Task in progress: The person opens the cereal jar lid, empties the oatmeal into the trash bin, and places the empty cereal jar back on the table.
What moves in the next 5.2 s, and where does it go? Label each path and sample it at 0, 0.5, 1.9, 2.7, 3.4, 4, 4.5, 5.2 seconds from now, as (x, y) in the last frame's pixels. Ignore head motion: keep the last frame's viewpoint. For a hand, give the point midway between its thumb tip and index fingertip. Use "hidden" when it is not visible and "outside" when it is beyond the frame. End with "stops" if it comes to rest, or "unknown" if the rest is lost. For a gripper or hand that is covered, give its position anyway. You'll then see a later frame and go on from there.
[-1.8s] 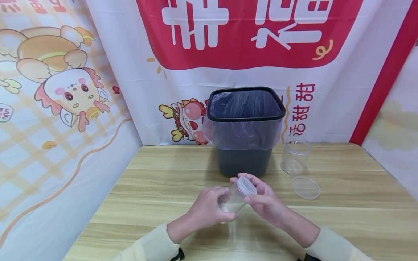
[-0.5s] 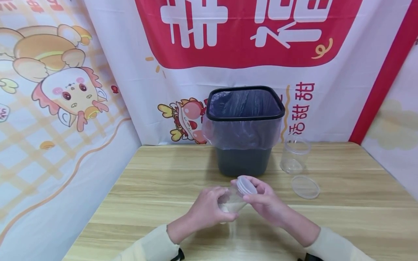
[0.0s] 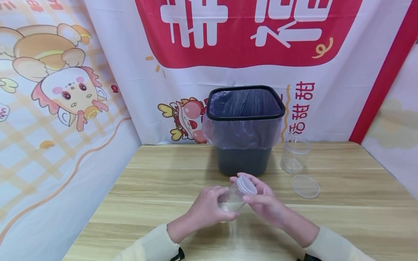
small translucent screw lid: (247, 186) (248, 185) (247, 184) (246, 185) (247, 184) (247, 182) (249, 178) (262, 171)
right hand: (237, 186) (239, 185) (238, 183) (236, 187) (239, 183) (240, 182) (242, 177) (256, 169)

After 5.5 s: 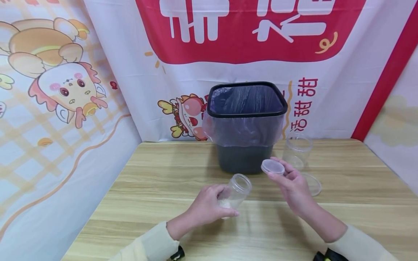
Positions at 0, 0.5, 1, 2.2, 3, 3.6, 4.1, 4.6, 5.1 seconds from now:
small clear plastic cereal jar: (234, 194) (233, 194) (230, 195) (231, 197) (229, 200) (226, 200) stops
small translucent screw lid: (273, 167) (286, 168) (288, 177) (300, 200) (296, 203) stops
right hand: (266, 165) (278, 166) (281, 175) (293, 200) (291, 207) (290, 208) (290, 208) (288, 201) (269, 194)

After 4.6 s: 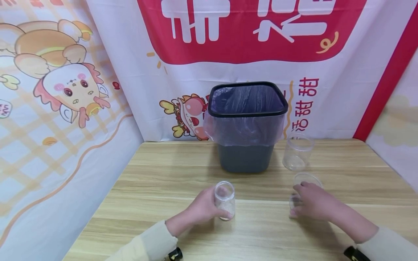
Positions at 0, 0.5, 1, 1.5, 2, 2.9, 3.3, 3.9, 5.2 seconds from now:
small clear plastic cereal jar: (225, 200) (226, 200) (226, 200) (228, 198) (236, 195) (245, 193) (247, 193) (257, 189) (264, 187)
left hand: (227, 203) (227, 196) (227, 197) (228, 193) (233, 191) (241, 192) (241, 190) (230, 173) (225, 113)
right hand: (288, 201) (270, 193) (255, 198) (247, 196) (240, 195) (238, 196) (239, 197) (249, 193) (257, 190)

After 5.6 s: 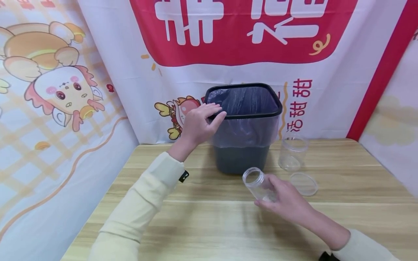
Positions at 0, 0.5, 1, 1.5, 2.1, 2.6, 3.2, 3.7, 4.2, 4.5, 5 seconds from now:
small clear plastic cereal jar: (261, 187) (264, 186) (274, 178) (287, 154) (296, 105) (281, 75) (266, 81) (258, 87) (252, 92) stops
right hand: (255, 191) (257, 190) (267, 181) (279, 162) (288, 118) (279, 82) (265, 83) (259, 84) (255, 87) (252, 89) (251, 92)

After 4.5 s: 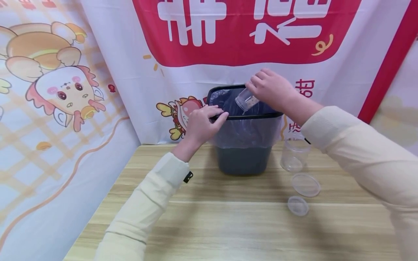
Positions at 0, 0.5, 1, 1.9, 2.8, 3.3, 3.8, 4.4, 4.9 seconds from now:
small clear plastic cereal jar: (252, 95) (253, 96) (255, 95) (253, 92) (255, 84) (255, 83) (255, 83) (259, 70) (258, 71)
right hand: (254, 90) (253, 92) (253, 92) (249, 91) (252, 80) (253, 79) (253, 79) (252, 74) (250, 73)

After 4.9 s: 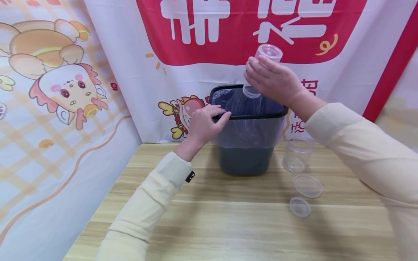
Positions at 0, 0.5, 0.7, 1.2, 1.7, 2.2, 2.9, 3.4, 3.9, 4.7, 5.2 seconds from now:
small clear plastic cereal jar: (261, 71) (258, 79) (257, 89) (256, 89) (256, 88) (256, 88) (263, 83) (270, 78) (271, 79) (289, 82) (295, 87)
right hand: (253, 73) (254, 81) (254, 84) (253, 84) (253, 83) (253, 85) (259, 82) (264, 76) (269, 76) (289, 79) (296, 90)

